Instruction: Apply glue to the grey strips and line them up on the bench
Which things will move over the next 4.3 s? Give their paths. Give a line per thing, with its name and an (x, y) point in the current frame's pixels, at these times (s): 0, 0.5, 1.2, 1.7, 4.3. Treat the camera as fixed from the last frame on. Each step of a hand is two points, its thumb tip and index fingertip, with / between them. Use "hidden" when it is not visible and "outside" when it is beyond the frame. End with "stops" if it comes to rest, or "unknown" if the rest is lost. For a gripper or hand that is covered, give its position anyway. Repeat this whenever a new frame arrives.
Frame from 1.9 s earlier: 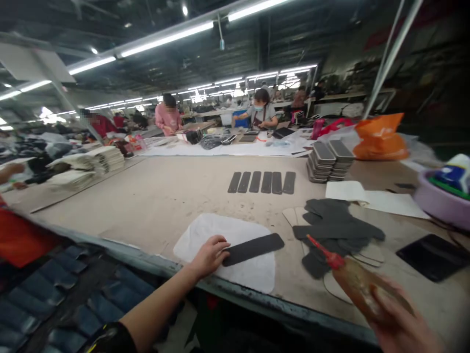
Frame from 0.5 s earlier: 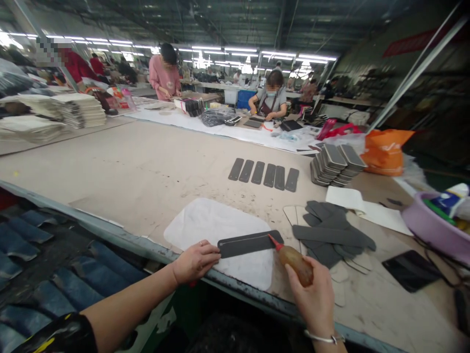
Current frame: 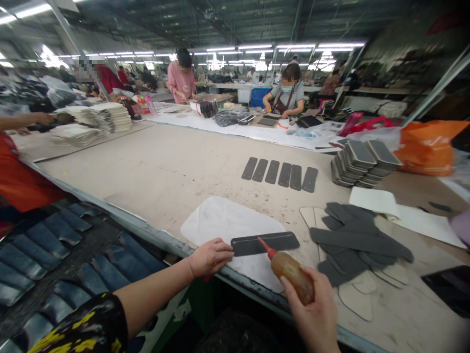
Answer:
glue bottle with red nozzle: (290, 273) (265, 280) (329, 281) (285, 275) hidden
dark grey strip: (264, 243) (265, 243) (264, 242) (264, 243) (233, 169)
left hand: (229, 260)/(236, 257) (230, 260)/(236, 257) (230, 258)/(237, 257) (231, 258)/(237, 257) (229, 174)/(227, 176)
right hand: (287, 280)/(302, 268) (264, 288)/(273, 273) (324, 283)/(343, 277) (284, 283)/(293, 270) unknown

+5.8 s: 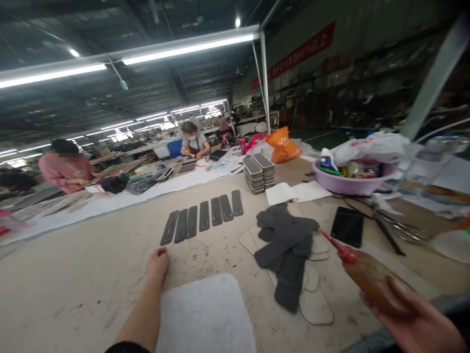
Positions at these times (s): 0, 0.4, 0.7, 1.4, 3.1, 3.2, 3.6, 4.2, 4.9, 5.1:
glue bottle with red nozzle: (371, 279) (389, 286) (414, 296) (469, 313) hidden outside outside (283, 346) outside outside
dark grey strip: (285, 243) (285, 243) (295, 239) (301, 224) (244, 330) stops
left hand: (167, 252)/(168, 249) (252, 258)/(251, 250) (304, 286)/(280, 250) (314, 241)/(304, 234) outside outside outside outside outside outside
right hand: (396, 281)/(385, 270) (411, 289)/(400, 274) (441, 298)/(419, 277) outside unknown

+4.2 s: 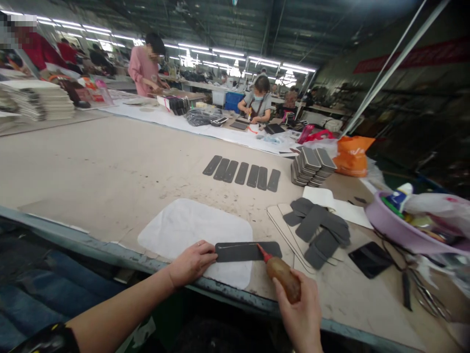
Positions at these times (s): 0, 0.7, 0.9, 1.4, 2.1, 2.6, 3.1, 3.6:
glue bottle with red nozzle: (282, 277) (268, 283) (246, 280) (253, 293) (295, 292) (294, 283) (308, 278) (308, 296)
right hand: (279, 281)/(292, 271) (264, 289)/(279, 276) (243, 287)/(254, 271) (253, 302)/(264, 285) (290, 295)/(306, 286) (292, 288)/(303, 280) (306, 280)/(319, 274) (307, 299)/(318, 291)

